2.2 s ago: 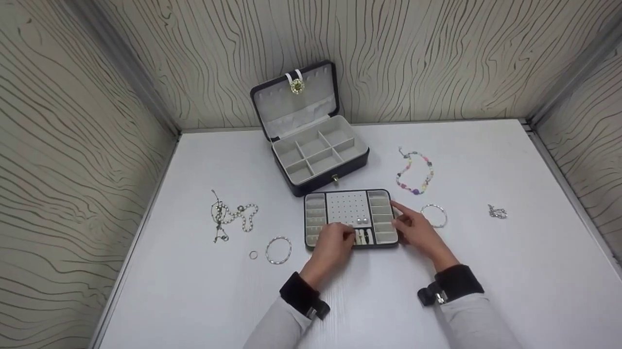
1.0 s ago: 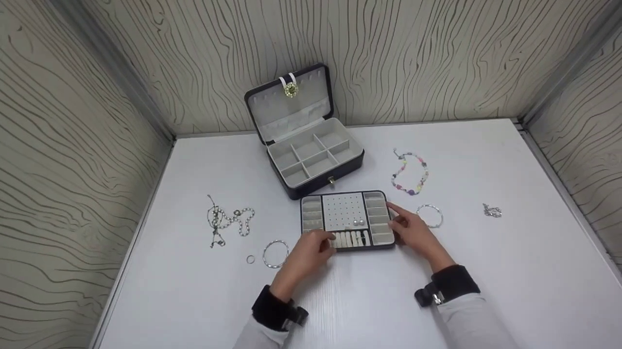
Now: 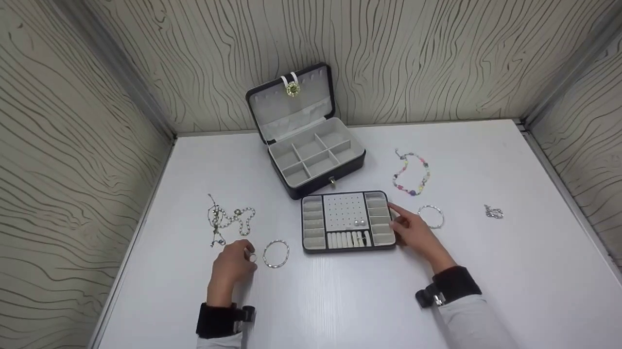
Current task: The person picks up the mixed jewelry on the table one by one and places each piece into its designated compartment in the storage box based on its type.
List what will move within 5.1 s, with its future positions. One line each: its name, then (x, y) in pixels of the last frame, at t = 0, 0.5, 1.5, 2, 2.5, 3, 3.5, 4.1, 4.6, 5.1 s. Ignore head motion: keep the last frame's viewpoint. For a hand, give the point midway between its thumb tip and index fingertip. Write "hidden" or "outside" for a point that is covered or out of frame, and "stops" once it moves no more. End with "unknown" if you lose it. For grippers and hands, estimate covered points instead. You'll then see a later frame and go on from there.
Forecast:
small silver ring: (253, 258) hidden hidden (300, 232) hidden hidden hidden hidden hidden hidden
left hand: (262, 267) (263, 269) (272, 246) (309, 240) (343, 250) (354, 246) stops

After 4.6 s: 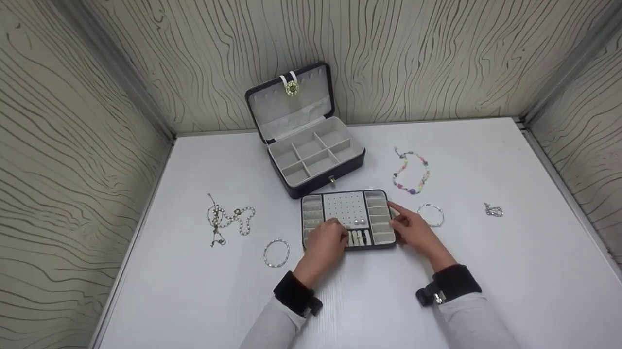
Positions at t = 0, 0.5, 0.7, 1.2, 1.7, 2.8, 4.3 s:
jewelry organizer tray: (348, 220) (348, 220) (348, 220) (348, 220) (348, 221) (389, 223) (397, 220)
left hand: (354, 247) (353, 249) (354, 249) (317, 229) (313, 241) (352, 244) (301, 192)
right hand: (397, 220) (397, 220) (397, 219) (397, 220) (399, 223) (439, 226) (450, 225)

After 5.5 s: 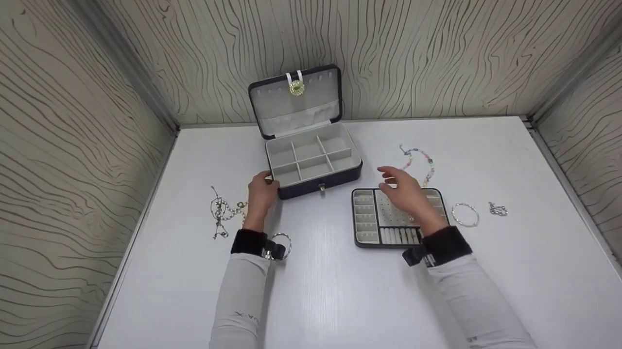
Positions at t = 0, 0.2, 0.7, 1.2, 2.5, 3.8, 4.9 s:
dark jewelry box with lid: (307, 143) (305, 147) (303, 152) (303, 163) (301, 180) stops
left hand: (280, 184) (274, 183) (270, 188) (267, 198) (264, 220) (289, 260) (297, 261)
right hand: (388, 186) (373, 180) (357, 178) (356, 191) (358, 212) stops

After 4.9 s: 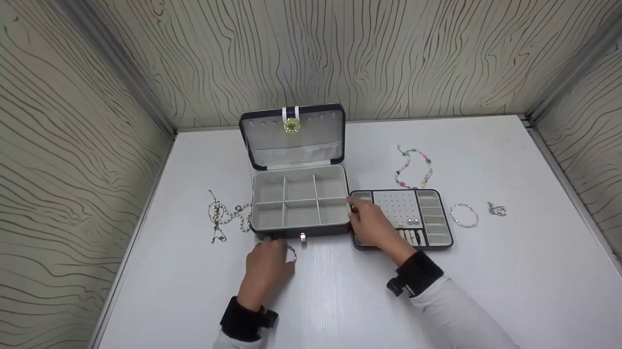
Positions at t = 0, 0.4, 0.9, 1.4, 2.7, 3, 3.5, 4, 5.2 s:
silver bangle: (286, 255) (286, 255) (285, 227) (308, 196) (333, 188) (333, 188) (334, 188) (333, 189) (329, 189)
left hand: (296, 265) (301, 260) (301, 234) (323, 203) (341, 199) (339, 197) (338, 194) (342, 197) (236, 210)

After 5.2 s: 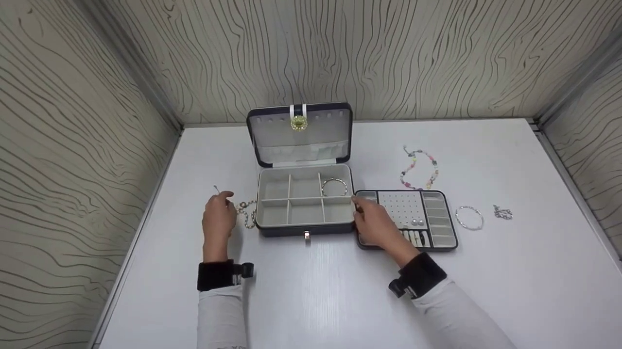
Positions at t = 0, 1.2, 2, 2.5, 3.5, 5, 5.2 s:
pearl chain: (247, 212) (247, 212) (247, 210) (248, 207) (239, 196) (289, 178) (295, 178)
left hand: (241, 206) (245, 216) (244, 214) (243, 211) (227, 190) (288, 163) (296, 164)

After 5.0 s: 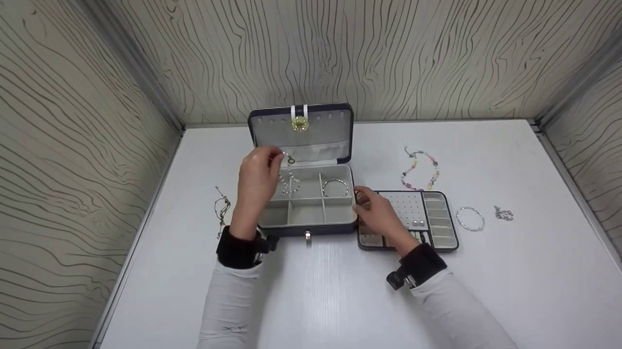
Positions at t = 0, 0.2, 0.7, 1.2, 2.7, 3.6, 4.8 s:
pearl chain: (290, 178) (296, 178) (306, 181) (309, 187) (312, 188) (307, 188) (307, 188)
left hand: (290, 163) (297, 164) (308, 168) (309, 185) (316, 204) (274, 192) (267, 199)

